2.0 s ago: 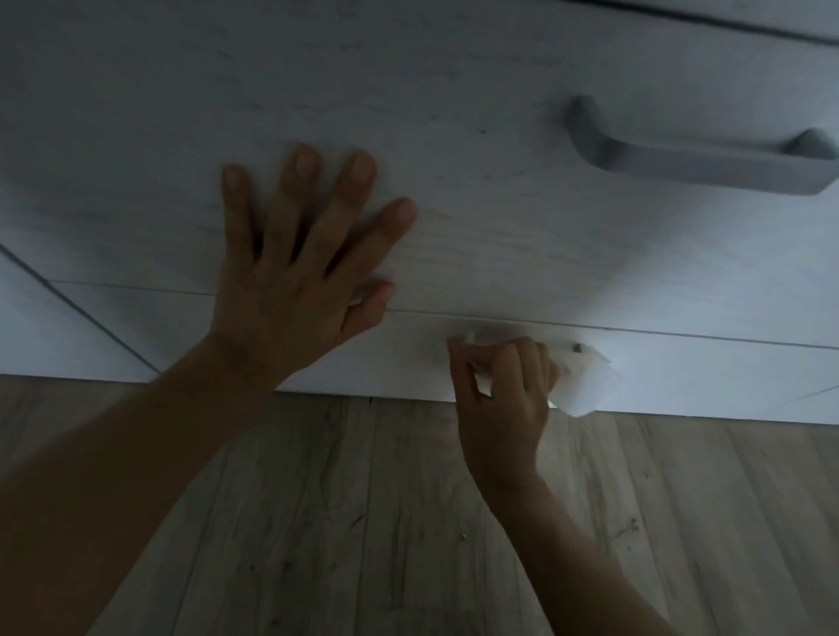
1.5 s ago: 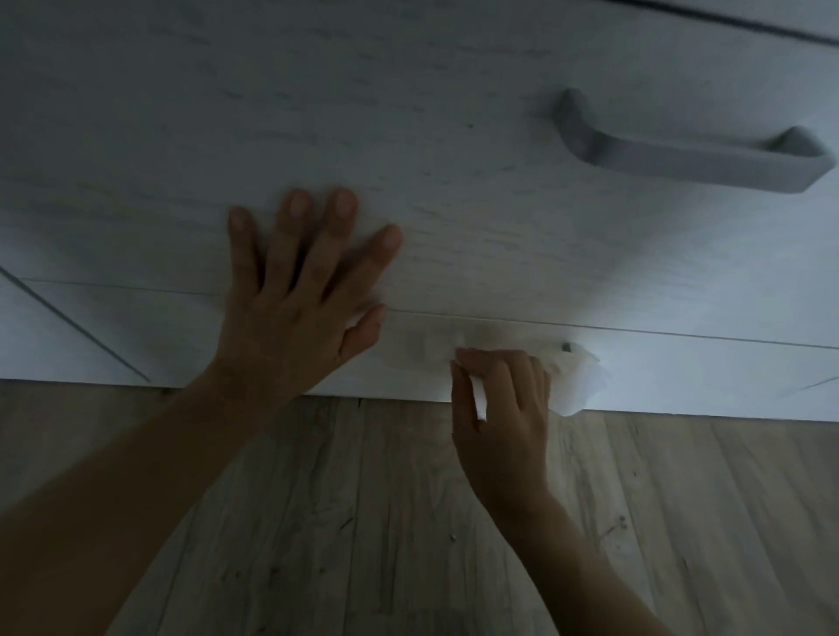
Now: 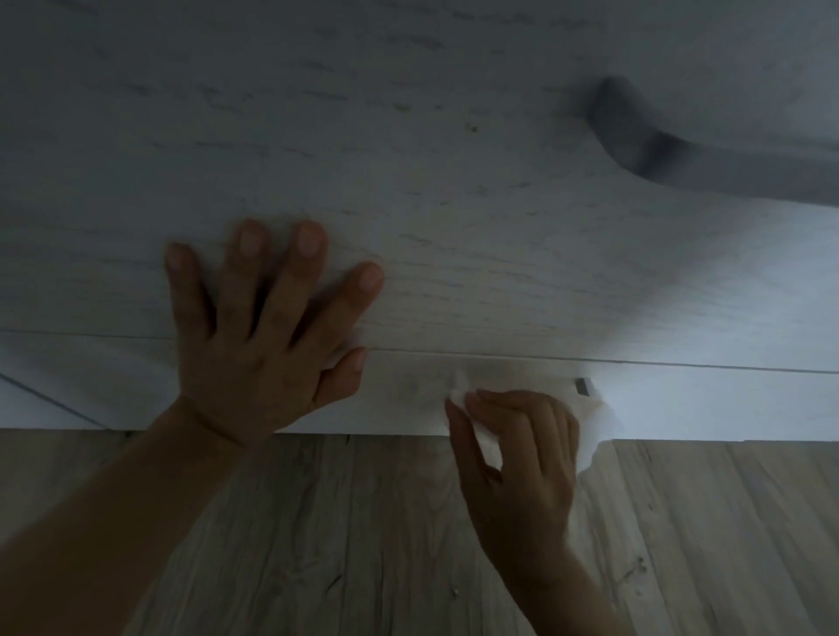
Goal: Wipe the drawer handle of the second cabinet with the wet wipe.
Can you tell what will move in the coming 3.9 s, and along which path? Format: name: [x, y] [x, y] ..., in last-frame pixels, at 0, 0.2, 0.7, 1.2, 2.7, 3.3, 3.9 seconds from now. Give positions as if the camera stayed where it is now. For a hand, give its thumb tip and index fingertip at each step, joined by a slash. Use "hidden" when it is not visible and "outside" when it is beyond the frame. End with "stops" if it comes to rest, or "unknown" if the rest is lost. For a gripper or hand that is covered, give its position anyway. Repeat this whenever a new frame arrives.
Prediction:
white wet wipe: [587, 422] [586, 434] [476, 414] [512, 424] [513, 420] [517, 423] [516, 413]
left hand: [366, 336]/[364, 245] [369, 335]/[364, 244] [367, 333]/[366, 245] [367, 334]/[362, 248] [366, 329]/[359, 245] [361, 324]/[349, 235] [361, 326]/[353, 236]
right hand: [460, 399]/[477, 406] [449, 382]/[465, 400] [506, 416]/[511, 390] [565, 421]/[630, 397] [562, 421]/[580, 389] [545, 455]/[560, 404] [542, 444]/[569, 392]

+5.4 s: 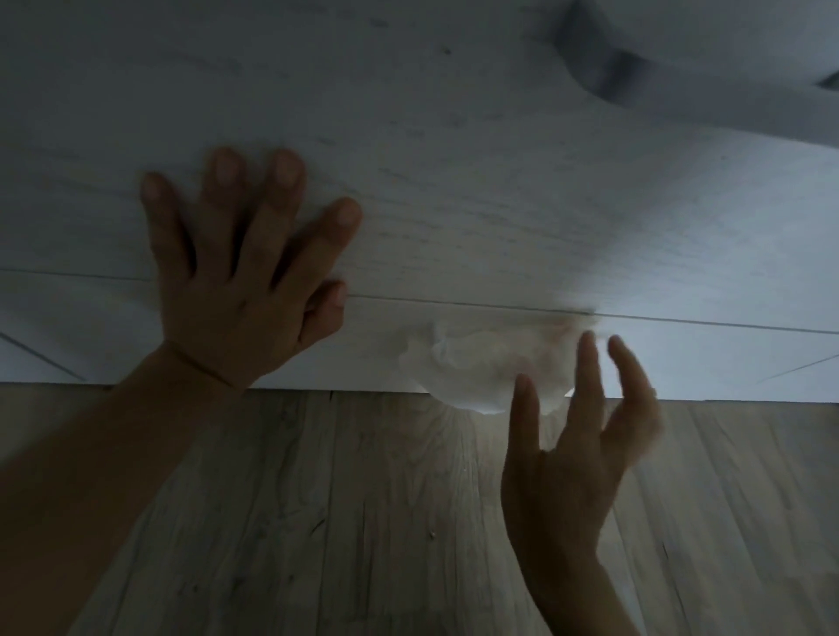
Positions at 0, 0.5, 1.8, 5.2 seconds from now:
white wet wipe: [496, 365] [519, 347] [485, 359] [487, 362]
left hand: [344, 271]/[335, 177] [344, 273]/[335, 178] [345, 275]/[337, 188] [316, 292]/[313, 230]
right hand: [519, 375]/[575, 333] [429, 387]/[443, 331] [451, 368]/[494, 357] [500, 369]/[517, 338]

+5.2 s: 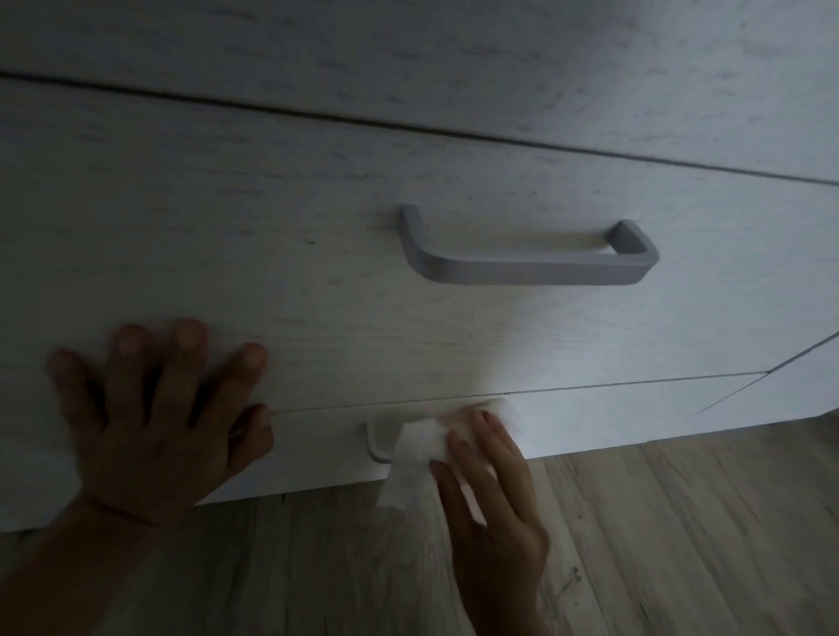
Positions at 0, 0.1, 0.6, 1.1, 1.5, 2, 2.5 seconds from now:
white wet wipe: [422, 452] [396, 451] [404, 443] [406, 437] [444, 423] [357, 447] [379, 435]
left hand: [254, 397]/[245, 341] [253, 406]/[239, 351] [245, 397]/[232, 338] [265, 391]/[238, 318] [266, 390]/[238, 319] [264, 391]/[240, 322] [266, 393]/[241, 327]
right hand: [435, 457]/[448, 424] [410, 462]/[420, 431] [416, 452]/[437, 438] [381, 480]/[394, 437] [354, 483]/[358, 431] [374, 450]/[377, 420] [383, 452]/[390, 424]

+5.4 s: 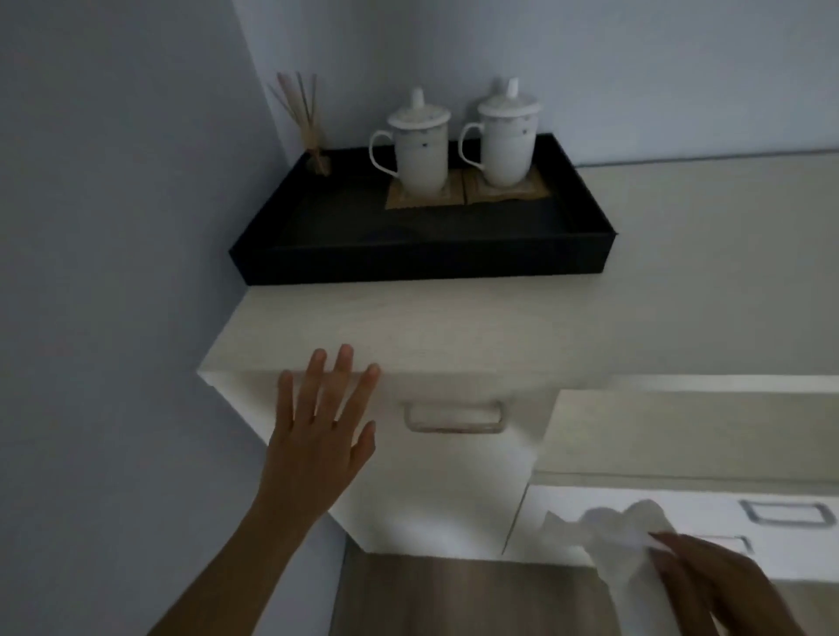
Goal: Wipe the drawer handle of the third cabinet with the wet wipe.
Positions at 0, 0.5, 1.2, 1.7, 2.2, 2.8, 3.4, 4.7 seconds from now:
white wet wipe: hidden [526, 450] [481, 417] [468, 411] [464, 410] [449, 410] [430, 431] [436, 414]

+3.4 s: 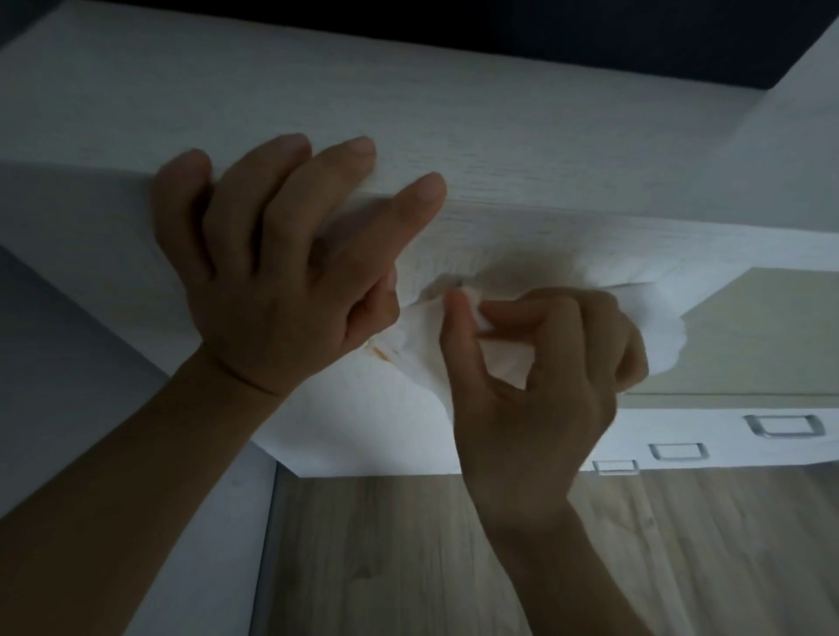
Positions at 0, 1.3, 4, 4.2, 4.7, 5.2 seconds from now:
white wet wipe: [511, 344] [516, 312] [583, 287] [560, 290] [549, 292] [543, 298]
left hand: [359, 218]/[404, 145] [354, 233]/[402, 153] [336, 253]/[368, 148] [336, 249]/[375, 158] [336, 246]/[371, 149] [341, 252]/[383, 161]
right hand: [475, 297]/[490, 332] [480, 322]/[494, 320] [531, 365]/[544, 362] [562, 331]/[536, 307] [466, 311]/[481, 296] [464, 312]/[486, 311]

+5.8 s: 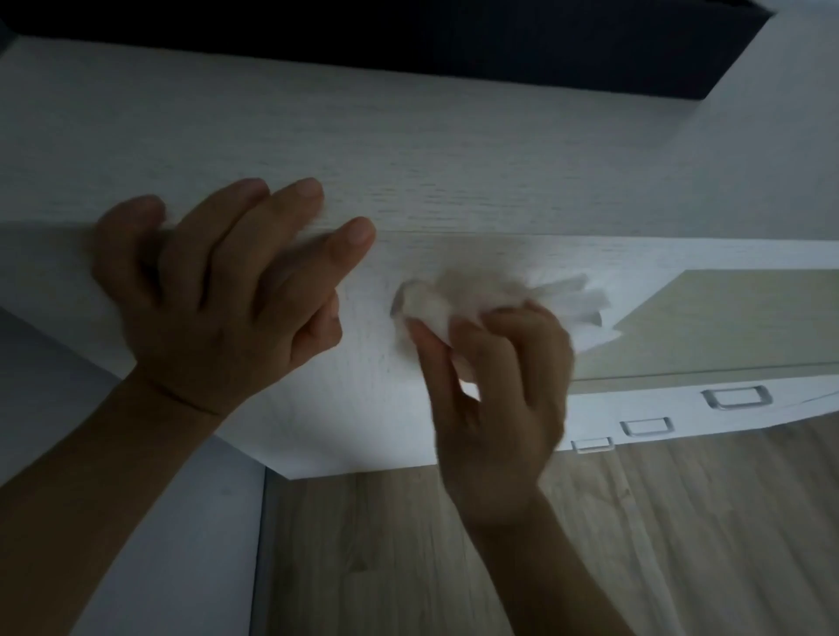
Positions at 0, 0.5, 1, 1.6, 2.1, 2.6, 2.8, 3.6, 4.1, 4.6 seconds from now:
white wet wipe: [492, 302] [484, 306] [494, 307] [491, 306] [480, 314] [451, 313] [457, 310] [469, 312] [455, 326] [468, 336]
left hand: [302, 260]/[336, 180] [314, 260]/[344, 184] [312, 264]/[349, 190] [337, 278]/[343, 203] [323, 299]/[331, 229] [283, 290]/[288, 249] [247, 297]/[253, 264] [333, 307]/[336, 228] [330, 293]/[333, 219] [332, 279]/[335, 196]
right hand: [431, 318]/[458, 336] [433, 331]/[456, 346] [450, 344]/[445, 337] [458, 344]/[457, 335] [477, 338]/[483, 330] [438, 320]/[451, 345] [436, 326]/[449, 349] [458, 346]/[455, 349] [446, 357]/[462, 339] [425, 306]/[452, 332]

